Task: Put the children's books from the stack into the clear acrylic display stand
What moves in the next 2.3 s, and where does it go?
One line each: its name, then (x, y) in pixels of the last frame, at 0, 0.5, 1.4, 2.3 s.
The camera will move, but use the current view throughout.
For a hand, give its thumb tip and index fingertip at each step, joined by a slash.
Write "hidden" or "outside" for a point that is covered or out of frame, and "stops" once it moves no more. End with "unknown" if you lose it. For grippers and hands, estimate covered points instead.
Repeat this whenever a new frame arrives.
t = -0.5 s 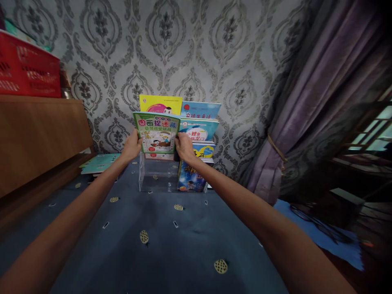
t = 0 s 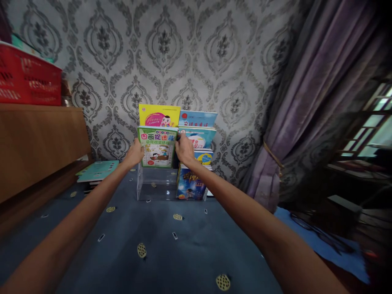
left hand: (142, 147)/(143, 143) (143, 138)/(145, 139) (145, 142)/(144, 141) (143, 144)/(143, 143)
right hand: (177, 142)/(176, 137) (176, 138)/(173, 137) (171, 149)/(168, 140) (170, 155)/(165, 148)

